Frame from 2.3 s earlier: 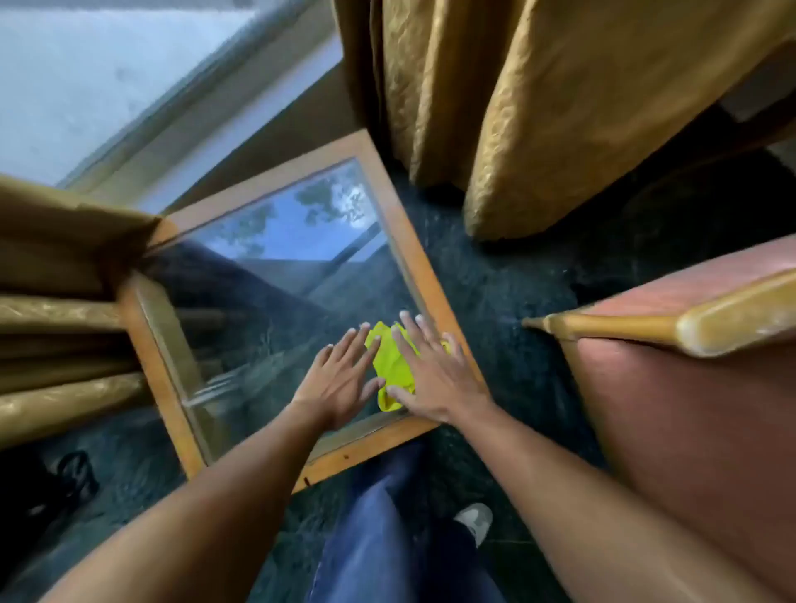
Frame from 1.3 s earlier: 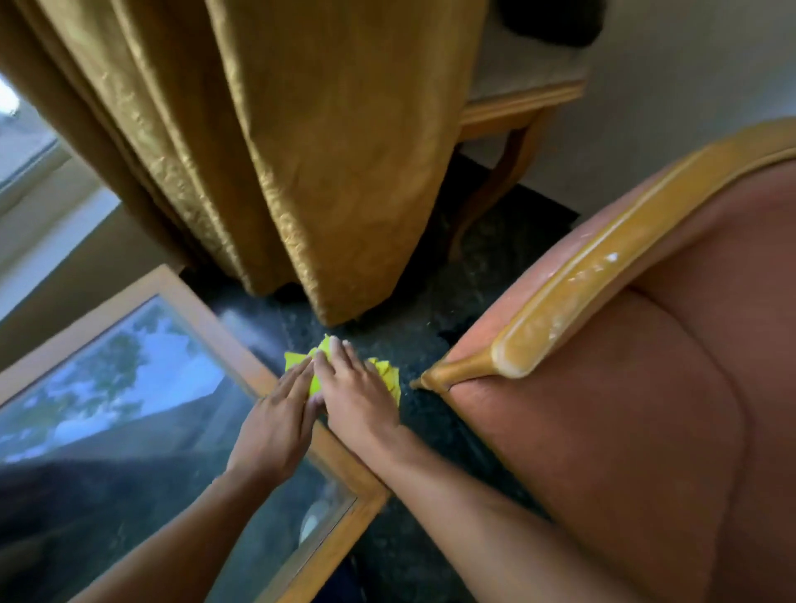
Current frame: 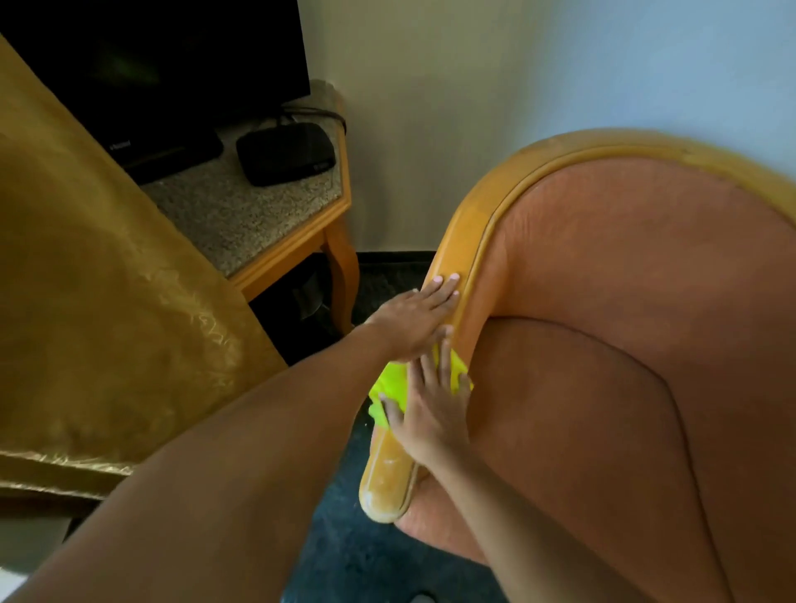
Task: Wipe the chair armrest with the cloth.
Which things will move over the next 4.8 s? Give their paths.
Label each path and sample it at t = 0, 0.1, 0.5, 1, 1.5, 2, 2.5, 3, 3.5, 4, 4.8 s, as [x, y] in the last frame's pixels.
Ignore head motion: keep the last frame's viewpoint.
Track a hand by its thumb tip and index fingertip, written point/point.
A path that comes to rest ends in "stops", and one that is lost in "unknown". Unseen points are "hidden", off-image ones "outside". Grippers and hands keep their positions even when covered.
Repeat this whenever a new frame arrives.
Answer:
yellow cloth: [410, 387] [411, 382] [398, 395] [402, 389] [403, 378] [412, 346] [398, 389] [399, 386] [427, 337] [447, 312] [776, 509]
left hand: [449, 326]/[454, 288] [449, 329]/[451, 292] [447, 336]/[448, 296] [445, 333]/[447, 293] [448, 329]/[449, 294] [449, 316]/[450, 287] [450, 319]/[450, 289] [452, 322]/[449, 290] [455, 313]/[451, 281] [453, 322]/[451, 287] [647, 400]/[639, 347]
right hand: [382, 394]/[413, 349] [381, 385]/[414, 343] [373, 406]/[414, 359] [378, 393]/[422, 348] [379, 393]/[425, 343] [390, 362]/[436, 317] [375, 407]/[422, 362] [380, 410]/[426, 364] [407, 342]/[452, 304] [416, 332]/[468, 306] [754, 515]/outside

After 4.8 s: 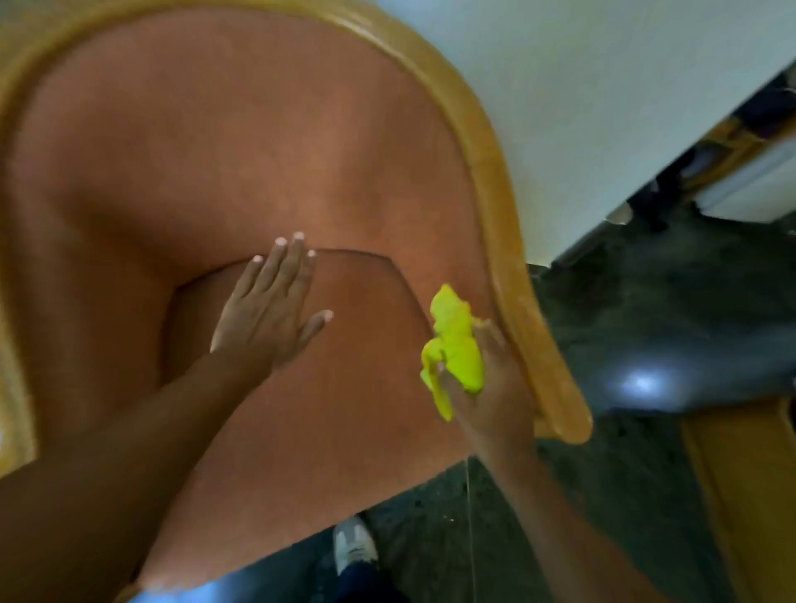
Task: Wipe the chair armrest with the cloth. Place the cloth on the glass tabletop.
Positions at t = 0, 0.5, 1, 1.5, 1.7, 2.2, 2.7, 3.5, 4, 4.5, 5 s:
yellow cloth: [454, 348] [557, 365] [539, 332] [532, 304] [544, 337] [558, 365] [560, 373] [564, 384] [538, 353] [471, 450] outside
left hand: [327, 309]/[303, 253] [537, 249]/[541, 206] [534, 237]/[544, 199] [528, 236]/[537, 204] [529, 237]/[539, 202] [528, 235]/[538, 202] [527, 234]/[537, 203] [527, 246]/[534, 204] [516, 264]/[534, 221] [460, 460]/[483, 390] outside
right hand: [439, 367]/[474, 329] [539, 389]/[573, 348] [521, 350]/[551, 313] [512, 324]/[545, 290] [526, 343]/[562, 320] [536, 372]/[578, 352] [541, 384]/[578, 360] [544, 400]/[573, 369] [529, 381]/[553, 330] [465, 476]/[485, 410] outside

